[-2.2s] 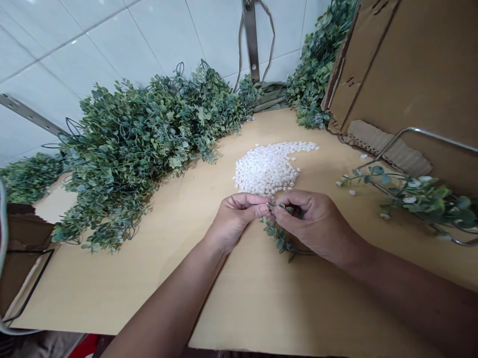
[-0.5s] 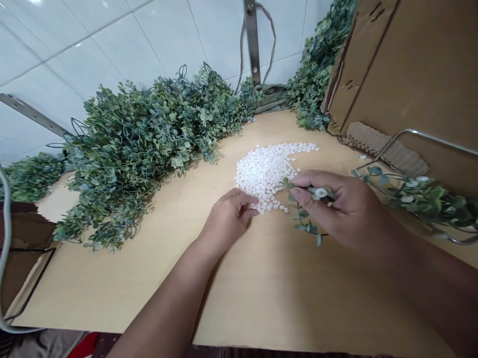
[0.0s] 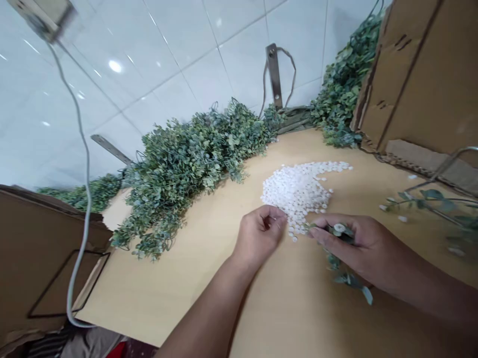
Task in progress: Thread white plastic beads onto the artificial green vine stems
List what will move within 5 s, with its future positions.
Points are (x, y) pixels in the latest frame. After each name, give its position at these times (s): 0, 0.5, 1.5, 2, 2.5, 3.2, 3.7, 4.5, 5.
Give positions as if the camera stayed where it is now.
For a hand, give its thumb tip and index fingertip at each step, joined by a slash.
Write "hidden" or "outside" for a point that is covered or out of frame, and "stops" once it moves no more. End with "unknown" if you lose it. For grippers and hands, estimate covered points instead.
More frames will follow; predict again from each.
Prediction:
green vine sprig: (341, 255) (323, 252) (329, 256) (327, 256) (327, 225) (377, 305) (338, 285) (349, 266) (355, 277)
left hand: (284, 218)/(285, 219) (306, 227)/(301, 218) (311, 231)/(302, 226) (316, 233)/(306, 227) (321, 226)/(320, 221) (323, 231)/(318, 222) (308, 229)/(308, 224) (272, 221)/(278, 223) (311, 226)/(306, 218)
right hand: (308, 229)/(317, 246) (306, 225)/(308, 239) (309, 231)/(313, 244) (306, 231)/(310, 242) (318, 206)/(315, 214) (472, 211)/(426, 318) (300, 238)/(290, 229) (311, 223)/(320, 237) (306, 229)/(303, 239)

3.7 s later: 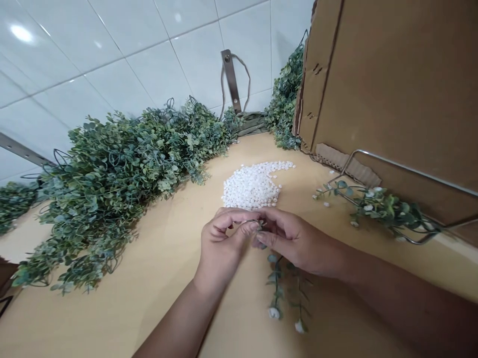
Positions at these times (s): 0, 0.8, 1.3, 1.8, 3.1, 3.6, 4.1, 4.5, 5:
green vine sprig: (282, 271) (292, 251) (295, 260) (297, 265) (294, 269) (333, 269) hidden hidden hidden
left hand: (259, 224)/(258, 220) (233, 221)/(239, 222) (262, 221)/(259, 214) (259, 218)/(256, 214) (266, 224)/(261, 221) (253, 213)/(252, 210) (246, 207)/(251, 205) (250, 209)/(250, 216) (227, 194)/(224, 190)
right hand: (252, 234)/(245, 226) (263, 218)/(271, 230) (259, 224)/(257, 234) (260, 223)/(259, 232) (262, 225)/(262, 237) (281, 219)/(285, 232) unknown

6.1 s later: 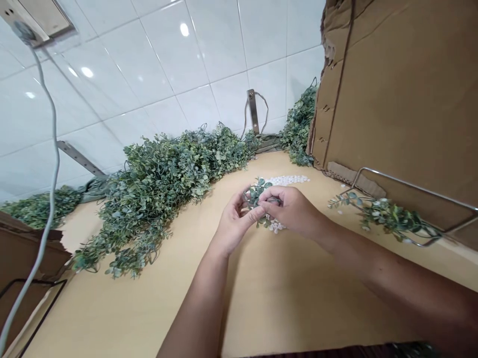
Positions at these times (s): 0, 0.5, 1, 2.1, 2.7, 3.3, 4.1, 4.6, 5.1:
green vine sprig: (263, 199) (287, 218) (312, 224) (304, 247) (313, 245) (313, 251) (315, 258) stops
small green leafy sprig: (251, 199) (179, 205) hidden (199, 207) stops
left hand: (271, 209)/(260, 188) (168, 200)/(182, 197) (223, 200)/(220, 196) (302, 241)/(300, 249) (273, 231)/(277, 228) (275, 221)/(276, 220) (287, 226)/(284, 223) (294, 226)/(291, 222) (295, 227)/(292, 224)
right hand: (259, 206)/(260, 209) (292, 204)/(291, 207) (327, 216)/(323, 216) (304, 241)/(292, 239) (295, 227)/(295, 234) (294, 230)/(296, 239) (293, 231)/(295, 243) (294, 233)/(308, 245) (292, 233)/(312, 244)

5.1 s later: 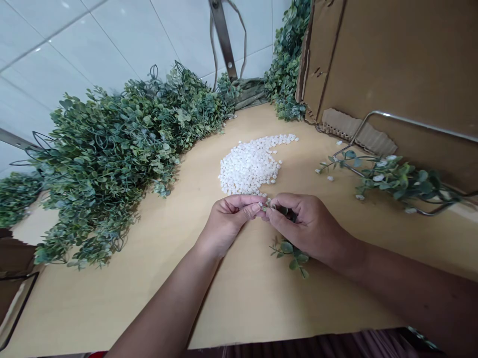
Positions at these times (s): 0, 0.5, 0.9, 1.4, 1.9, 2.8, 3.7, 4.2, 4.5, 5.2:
green vine sprig: (288, 244) (287, 246) (291, 226) (291, 221) (265, 205) (297, 272) (277, 222) (274, 228) stops
left hand: (268, 206)/(266, 201) (273, 209)/(269, 206) (267, 202)/(264, 190) (296, 216)/(292, 215) (278, 212)/(272, 210) (307, 275)/(286, 277) (253, 197)/(251, 195) (263, 202)/(259, 196) (263, 201)/(260, 196) (265, 201)/(263, 198)
right hand: (266, 213)/(288, 225) (267, 213)/(286, 226) (273, 189)/(273, 201) (278, 180)/(274, 189) (299, 204)/(285, 189) (356, 235)/(325, 228) (265, 200)/(281, 214) (262, 205)/(271, 220) (261, 208)/(271, 222) (266, 208)/(278, 222)

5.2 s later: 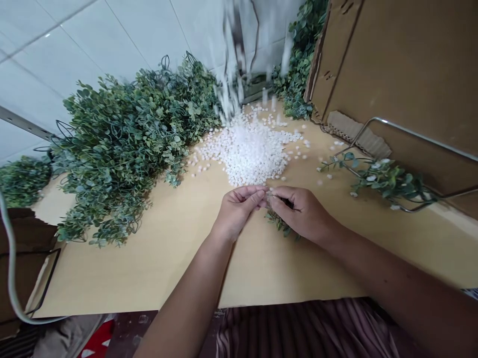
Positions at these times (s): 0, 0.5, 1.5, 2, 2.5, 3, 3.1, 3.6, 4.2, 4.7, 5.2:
green vine sprig: (279, 217) (280, 218) (280, 219) (280, 219) (279, 219) (279, 215) (279, 209) (277, 205) (276, 200) (273, 197) (271, 221)
white plastic bead: hidden (252, 221) (252, 221) (252, 221) (252, 221) (252, 221) (252, 221) (252, 221) (252, 221) (253, 221) (246, 195)
left hand: (271, 194)/(269, 191) (268, 195)/(264, 190) (275, 200)/(271, 194) (276, 198)/(271, 193) (278, 200)/(270, 198) (275, 192)/(269, 190) (269, 190)/(264, 187) (263, 195)/(267, 197) (256, 191)/(256, 188) (256, 228)/(259, 226) (254, 199)/(249, 193)
right hand: (271, 200)/(281, 213) (270, 199)/(279, 211) (272, 201)/(285, 212) (270, 200)/(273, 214) (268, 201)/(277, 216) (270, 194)/(271, 208) (275, 185)/(274, 198) (266, 203)/(274, 196) (274, 190)/(274, 195) (275, 189)/(273, 195) (264, 211)/(267, 222)

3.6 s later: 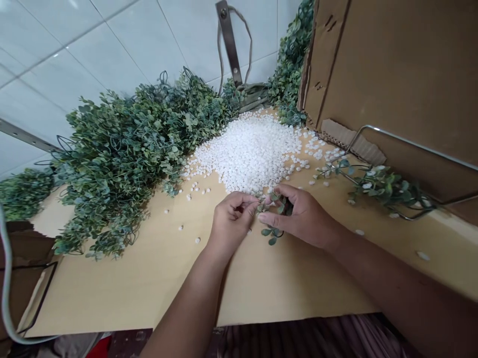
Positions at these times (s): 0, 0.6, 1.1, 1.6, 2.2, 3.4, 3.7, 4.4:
green vine sprig: (273, 215) (272, 209) (269, 207) (267, 232) (270, 228) (269, 228) (269, 229) (270, 233)
white plastic bead: (249, 233) (249, 233) (250, 231) (241, 206) (254, 212) (257, 213) (257, 214) hidden
left hand: (259, 205)/(263, 207) (252, 200)/(252, 197) (253, 239)/(256, 237) (249, 209)/(245, 204) (264, 217)/(259, 209) (264, 218)/(260, 210) (266, 219)/(262, 213) (271, 220)/(266, 217)
right hand: (261, 213)/(270, 206) (270, 200)/(270, 205) (270, 198)/(269, 204) (260, 221)/(263, 233) (262, 214)/(269, 227) (263, 215)/(272, 226) (263, 216)/(273, 227) (264, 219)/(274, 229)

